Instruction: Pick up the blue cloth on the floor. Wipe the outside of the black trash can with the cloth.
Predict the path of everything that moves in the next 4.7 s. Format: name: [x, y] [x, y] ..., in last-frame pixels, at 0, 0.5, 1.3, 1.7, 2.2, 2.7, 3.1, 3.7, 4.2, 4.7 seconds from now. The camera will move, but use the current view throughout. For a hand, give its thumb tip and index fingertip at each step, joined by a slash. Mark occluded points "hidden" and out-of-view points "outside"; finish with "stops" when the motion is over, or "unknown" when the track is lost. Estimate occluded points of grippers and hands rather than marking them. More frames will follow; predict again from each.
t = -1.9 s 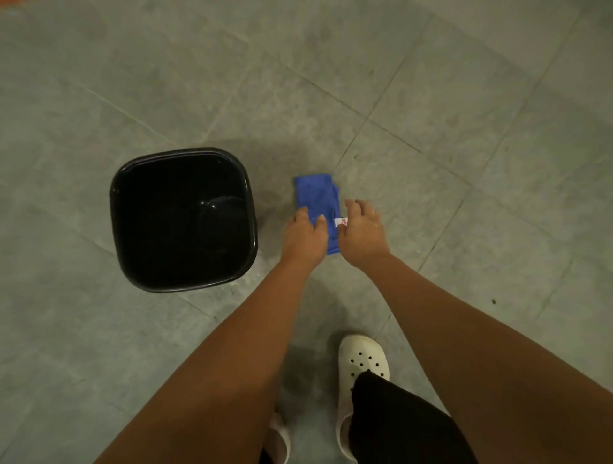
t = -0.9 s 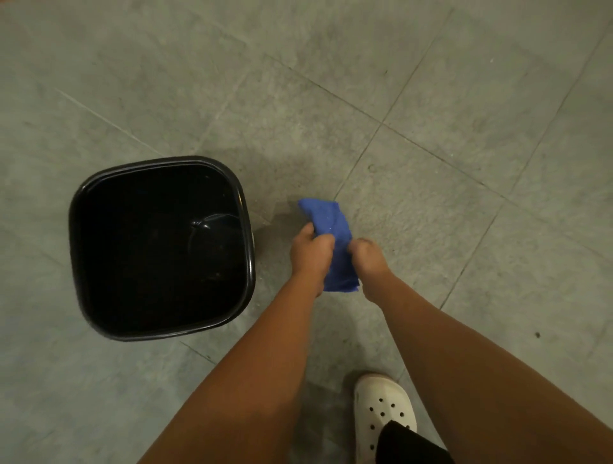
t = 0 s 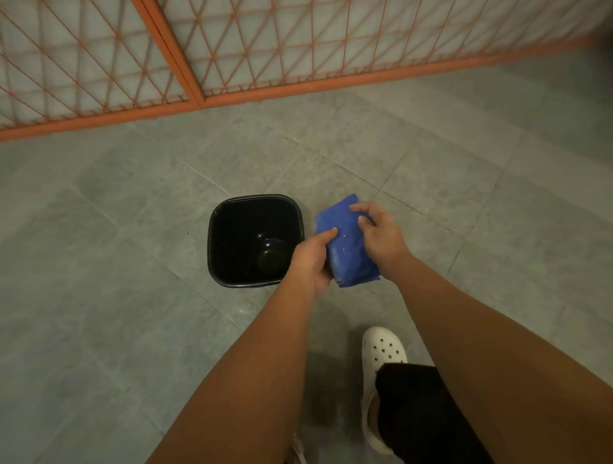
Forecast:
blue cloth: [347, 243] [354, 251] [343, 264] [332, 269] [318, 278] [314, 273] [310, 269] [310, 273] [302, 277] [299, 267]
black trash can: [256, 240] [256, 240] [246, 239] [242, 244] [265, 256] [265, 254] [263, 253] [264, 250] [261, 251] [259, 246]
left hand: [340, 231]/[342, 235] [347, 244]/[356, 235] [292, 229]/[281, 230] [264, 225]/[257, 230] [254, 230]/[239, 215] [261, 234]/[247, 217] [261, 231]/[250, 217] [262, 226]/[254, 211] [254, 223]/[245, 210] [258, 219]/[250, 206]
right hand: [362, 222]/[350, 209] [354, 228]/[343, 231] [348, 249]/[339, 255] [336, 252]/[330, 256] [324, 263]/[325, 251] [319, 272]/[322, 258] [314, 269]/[315, 257] [314, 274]/[314, 259] [306, 285]/[312, 267] [301, 275]/[308, 252]

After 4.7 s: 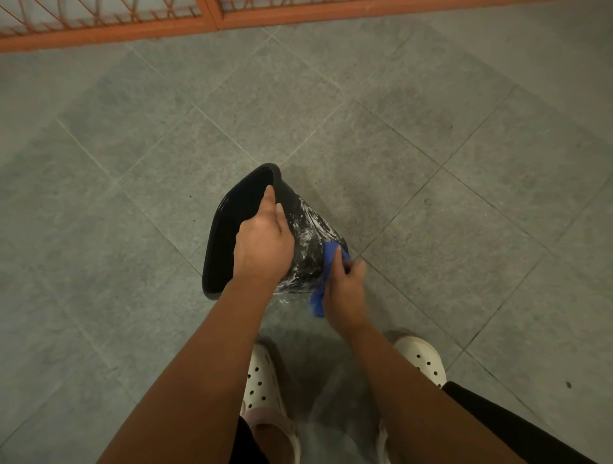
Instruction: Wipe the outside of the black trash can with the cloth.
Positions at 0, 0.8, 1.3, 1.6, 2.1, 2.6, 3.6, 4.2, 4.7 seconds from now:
blue cloth: [327, 274] [328, 268] [333, 262] [330, 264] [328, 261] [323, 260] [318, 257] [312, 258] [302, 261]
left hand: [277, 204]/[266, 180] [273, 199]/[262, 178] [276, 200]/[265, 179] [270, 198]/[260, 177] [274, 198]/[262, 177] [276, 192]/[267, 172] [272, 191]/[267, 179] [287, 191]/[275, 170] [284, 190]/[275, 170]
right hand: [326, 278]/[338, 247] [332, 269]/[335, 256] [336, 266]/[337, 249] [333, 269]/[331, 260] [333, 267]/[332, 256] [328, 264]/[327, 254] [320, 261]/[323, 244] [312, 269]/[314, 251] [305, 272]/[307, 247]

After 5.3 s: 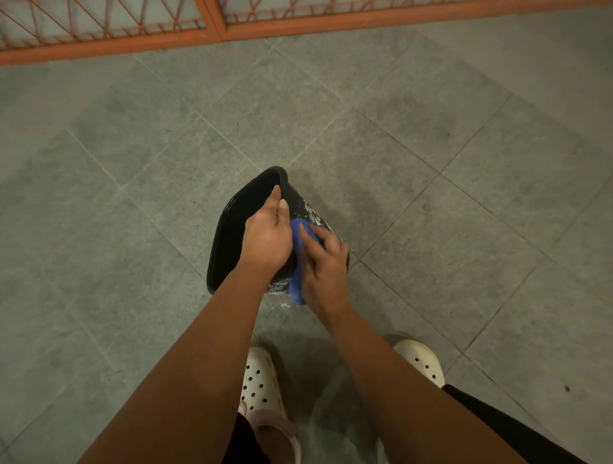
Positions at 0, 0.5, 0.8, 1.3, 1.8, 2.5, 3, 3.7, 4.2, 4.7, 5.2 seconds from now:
blue cloth: [298, 247] [300, 238] [294, 242] [294, 239] [303, 235] [292, 241] [295, 243] [296, 254] [302, 253] [300, 258] [300, 251]
black trash can: [274, 236] [274, 237] [272, 238] [272, 242] [274, 243] [273, 253] [276, 259] [275, 270] stops
left hand: [284, 199]/[278, 181] [282, 201]/[277, 183] [279, 204]/[275, 185] [275, 210]/[267, 184] [280, 216]/[274, 186] [279, 234]/[274, 203] [281, 245]/[281, 214] [274, 234]/[271, 216] [274, 239]/[265, 212] [280, 239]/[267, 205] [275, 263]/[266, 221]
right hand: [301, 246]/[299, 226] [306, 241]/[302, 224] [294, 248]/[293, 227] [302, 248]/[299, 226] [310, 243]/[307, 223] [298, 255]/[295, 231] [301, 258]/[299, 233] [295, 282]/[298, 249] [305, 270]/[309, 241] [298, 281]/[302, 249] [298, 273]/[307, 241]

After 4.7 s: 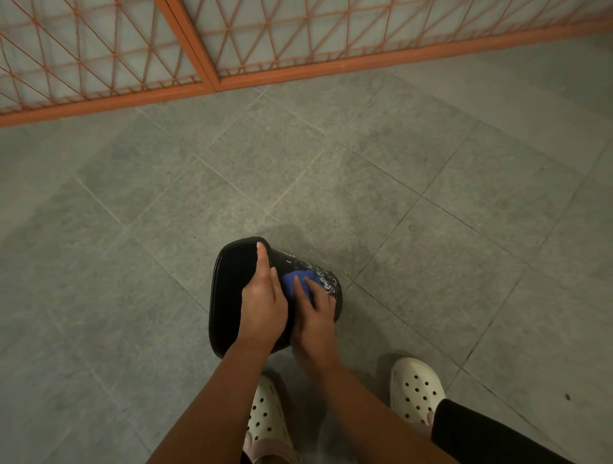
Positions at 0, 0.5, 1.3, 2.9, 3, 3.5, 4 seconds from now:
blue cloth: [294, 284] [293, 277] [294, 277] [296, 275] [308, 276] [309, 278] [315, 278]
left hand: [273, 268]/[260, 238] [270, 290]/[260, 252] [271, 283]/[264, 253] [263, 272]/[255, 240] stops
right hand: [293, 306]/[295, 275] [293, 298]/[299, 267] [298, 291]/[299, 272] [297, 289]/[299, 263] [306, 288]/[314, 265] [307, 296]/[315, 270] [314, 295]/[320, 271]

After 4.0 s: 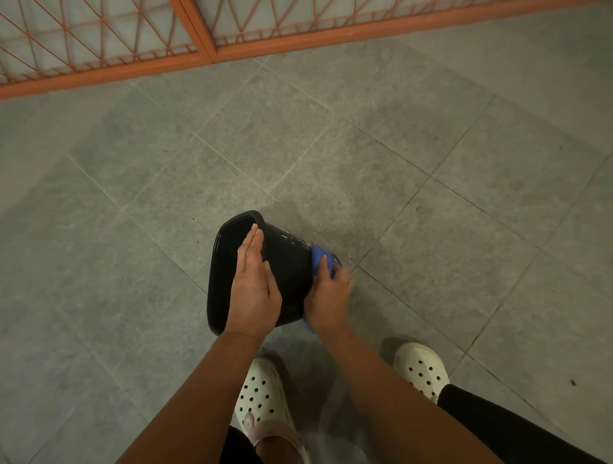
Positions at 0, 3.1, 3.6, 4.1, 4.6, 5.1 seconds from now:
blue cloth: [319, 261] [332, 278] [326, 279] [317, 274] [321, 269] [337, 278]
left hand: [264, 259]/[257, 226] [263, 264]/[258, 238] [262, 248]/[265, 257] [263, 253]/[264, 258] [267, 253]/[268, 256] [267, 257]/[273, 264]
right hand: [317, 280]/[324, 254] [332, 277]/[334, 267] [324, 284]/[332, 268] [322, 276]/[324, 260] [328, 280]/[329, 256] [342, 283]/[346, 267]

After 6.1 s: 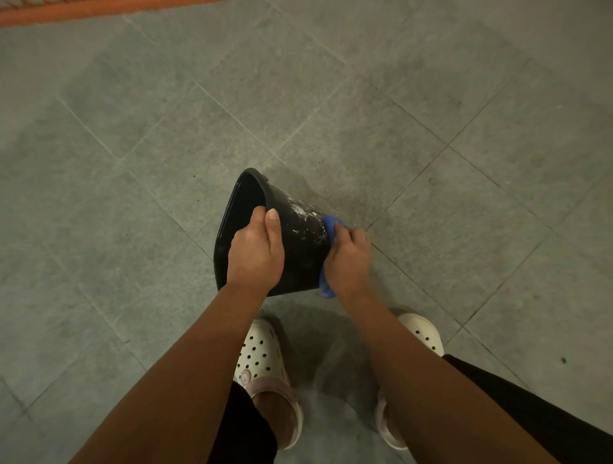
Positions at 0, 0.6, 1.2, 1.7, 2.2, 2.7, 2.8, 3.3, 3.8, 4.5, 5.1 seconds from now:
blue cloth: [329, 237] [335, 239] [333, 238] [316, 238] [313, 231] [308, 229] [301, 224] [297, 217] [299, 214] [350, 243] [369, 237]
left hand: [271, 208]/[275, 222] [273, 209]/[274, 220] [278, 204]/[278, 215] [272, 203]/[272, 217] [279, 204]/[281, 217] [274, 202]/[278, 217] [279, 204]/[282, 219] [275, 202]/[280, 218] [278, 201]/[282, 218] [272, 202]/[279, 214] [260, 192]/[277, 209]
right hand: [341, 245]/[338, 226] [340, 243]/[343, 225] [333, 251]/[337, 235] [314, 255]/[319, 229] [312, 246]/[312, 229] [308, 243]/[309, 219] [303, 241]/[301, 214] [292, 233]/[293, 206] [273, 232]/[281, 203] [342, 258]/[356, 229] [364, 232]/[386, 210]

